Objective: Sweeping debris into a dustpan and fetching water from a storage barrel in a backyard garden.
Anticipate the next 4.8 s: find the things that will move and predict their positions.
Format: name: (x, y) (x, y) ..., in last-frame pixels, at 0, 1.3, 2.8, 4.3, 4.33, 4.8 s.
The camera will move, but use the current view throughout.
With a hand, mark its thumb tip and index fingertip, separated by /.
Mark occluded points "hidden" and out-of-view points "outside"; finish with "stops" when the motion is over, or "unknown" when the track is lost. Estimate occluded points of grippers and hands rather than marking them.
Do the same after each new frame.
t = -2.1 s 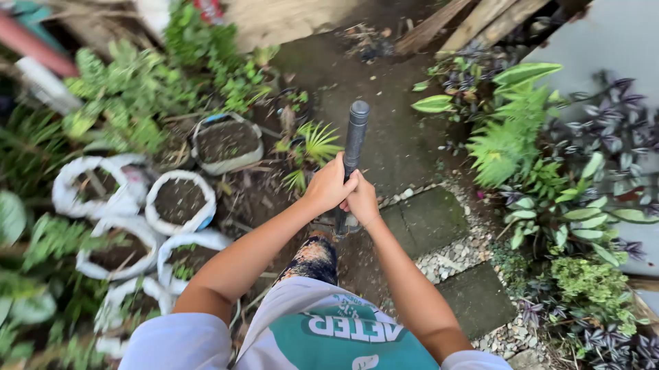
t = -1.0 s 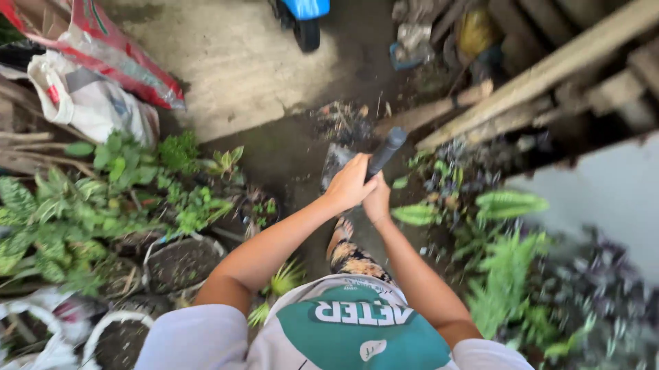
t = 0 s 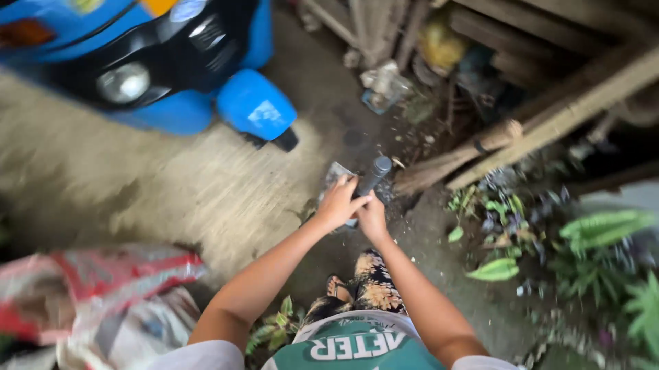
metal dustpan with long dark handle: (344, 190) (431, 130) (368, 115) (375, 112) (375, 112) (388, 123)
stick broom with black band: (453, 159) (451, 165) (343, 207) (348, 208) (350, 209) (356, 199)
left hand: (370, 199)/(358, 180) (473, 127)/(469, 119) (363, 111)/(372, 105) (362, 108)/(368, 106) (362, 108)/(369, 107) (369, 118)/(378, 118)
right hand: (356, 202)/(357, 186) (500, 125)/(533, 119) (320, 177)/(339, 191) (318, 194)/(342, 191) (320, 191)/(344, 190) (332, 190)/(348, 186)

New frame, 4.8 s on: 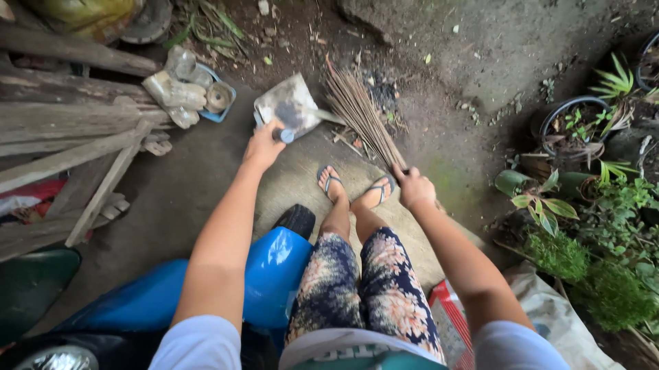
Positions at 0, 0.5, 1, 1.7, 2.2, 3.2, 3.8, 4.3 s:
metal dustpan with long dark handle: (286, 109) (300, 100) (290, 61) (317, 85) (327, 85) (333, 82) (332, 87) (322, 77)
stick broom with black band: (371, 128) (411, 144) (353, 116) (370, 212) (365, 182) (307, 144) (330, 177) (285, 152)
pile of dry leaves and twigs: (348, 132) (364, 131) (383, 116) (363, 127) (369, 132) (349, 101) (351, 101) (344, 74)
left hand: (284, 143)/(281, 128) (298, 131)/(295, 115) (269, 86)/(271, 70) (291, 110)/(301, 96) (308, 102)/(316, 91) (301, 97)/(314, 91) (298, 95)/(309, 86) (302, 96)/(307, 83)
right hand: (406, 189)/(393, 163) (446, 233)/(439, 195) (350, 189)/(355, 160) (342, 272)/(372, 245) (329, 206)/(355, 204) (263, 153)/(286, 162) (285, 188)/(315, 195) (243, 181)/(275, 178)

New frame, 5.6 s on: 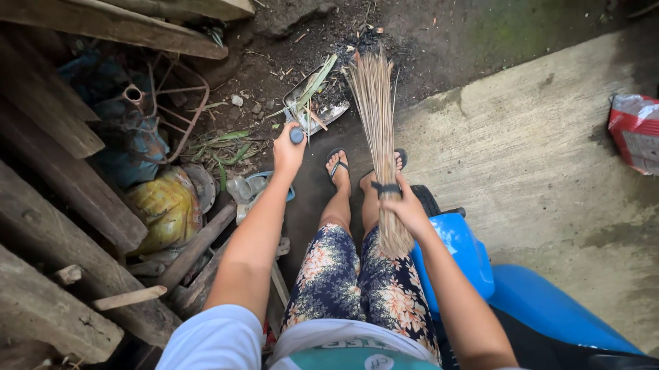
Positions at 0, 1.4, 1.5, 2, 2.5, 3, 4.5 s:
stick broom with black band: (381, 152) (370, 141) (373, 154) (385, 93) (412, 89) (399, 138) (409, 150)
pile of dry leaves and twigs: (317, 84) (307, 92) (305, 92) (307, 94) (307, 89) (307, 92) (308, 102)
right hand: (383, 205)/(398, 171) (386, 190)/(394, 156) (393, 206)/(399, 169) (393, 140)/(404, 106) (426, 142)/(435, 105) (431, 187)/(429, 149) (434, 204)/(435, 162)

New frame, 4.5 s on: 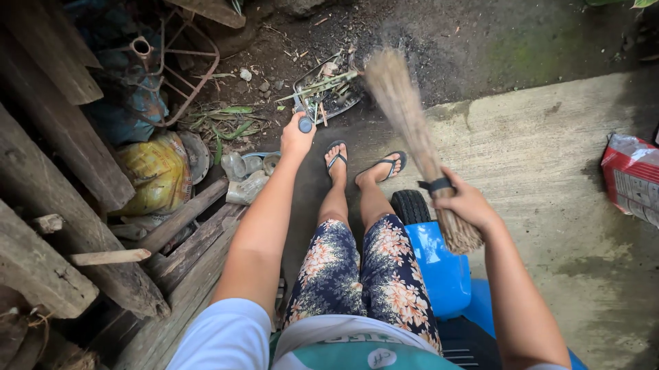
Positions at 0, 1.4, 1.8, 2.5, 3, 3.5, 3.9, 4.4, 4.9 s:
metal dustpan with long dark handle: (321, 96) (316, 103) (311, 104) (309, 107) (316, 109) (312, 110) (302, 109) stops
stick broom with black band: (420, 149) (448, 115) (394, 182) (395, 188) (418, 199) (377, 164) (354, 184) (343, 164) (367, 139)
pile of dry leaves and twigs: (325, 84) (320, 95) (319, 94) (322, 93) (329, 97) (327, 98) (314, 95) stops
left hand: (314, 127)/(302, 114) (293, 135)/(298, 122) (297, 124)/(300, 126) (300, 126)/(302, 129) (305, 130)/(307, 131) (298, 131)/(301, 133) (291, 132)/(293, 134) (292, 128)/(294, 128) (281, 134)/(286, 137)
right hand: (436, 206)/(442, 165) (444, 162)/(460, 126) (420, 238)/(422, 201) (434, 244)/(426, 201) (446, 242)/(440, 219) (357, 193)/(376, 179) (360, 231)/(371, 208) (339, 211)/(355, 184) (363, 195)/(381, 163)

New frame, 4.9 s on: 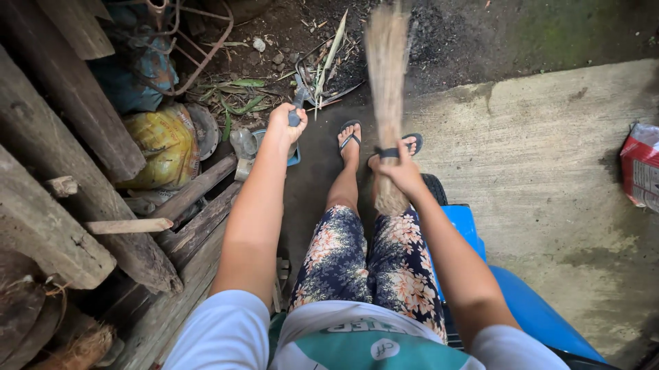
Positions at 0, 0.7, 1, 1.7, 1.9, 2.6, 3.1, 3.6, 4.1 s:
metal dustpan with long dark handle: (314, 82) (312, 85) (307, 85) (313, 86) (311, 85) (308, 88) (314, 82) (333, 34) (319, 40)
stick broom with black band: (388, 111) (382, 103) (360, 149) (371, 148) (375, 159) (369, 164) (408, 133) (372, 173) (337, 131)
pile of dry leaves and twigs: (326, 64) (313, 65) (302, 68) (307, 68) (305, 67) (302, 68) (313, 68) (350, 25) (334, 36)
left hand: (293, 105)/(298, 109) (294, 107)/(297, 108) (295, 108)/(298, 108) (301, 111)/(303, 113) (299, 112)/(301, 114) (301, 108)/(300, 113) (290, 131)/(287, 135) (297, 76)/(301, 81) (272, 65)/(274, 74)
right hand: (382, 170)/(401, 138) (383, 162)/(399, 128) (373, 200)/(379, 166) (373, 191)/(386, 162) (380, 213)/(391, 179) (376, 222)/(387, 185) (398, 196)/(418, 167) (380, 226)/(390, 191) (374, 176)/(361, 151)

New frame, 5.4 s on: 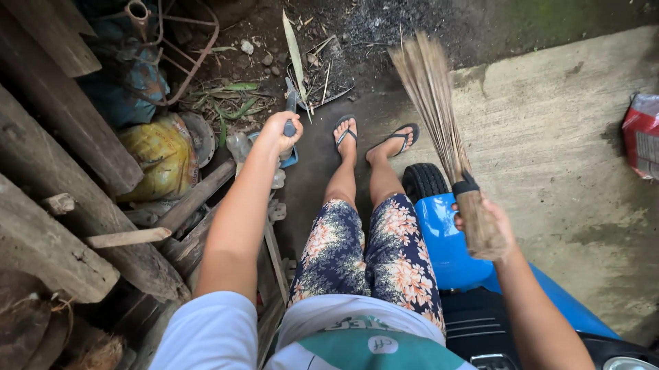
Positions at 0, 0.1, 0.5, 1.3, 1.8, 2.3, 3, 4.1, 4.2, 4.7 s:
metal dustpan with long dark handle: (309, 82) (310, 78) (310, 75) (310, 76) (306, 77) (297, 78) (294, 72) (296, 78) stops
stick broom with black band: (449, 146) (456, 134) (402, 135) (394, 158) (394, 163) (421, 101) (381, 100) (414, 114) (386, 122) (387, 133)
pile of dry leaves and twigs: (308, 67) (309, 61) (309, 58) (310, 58) (309, 59) (295, 59) (290, 54) (294, 62) stops
left hand: (296, 114)/(295, 118) (299, 111)/(296, 115) (302, 108)/(300, 109) (302, 105)/(299, 108) (290, 108)/(285, 110) (277, 112)/(277, 117) (286, 101)/(285, 105) (282, 118)/(281, 122) (283, 117)/(282, 122) (289, 119)/(286, 123)
right hand: (488, 198)/(461, 190) (479, 193)/(464, 182) (411, 177)/(407, 158) (442, 205)/(420, 202) (413, 204)/(409, 188) (413, 155)/(433, 123) (394, 172)/(404, 128) (400, 160)/(419, 143) (376, 163)/(387, 143) (381, 193)/(400, 166)

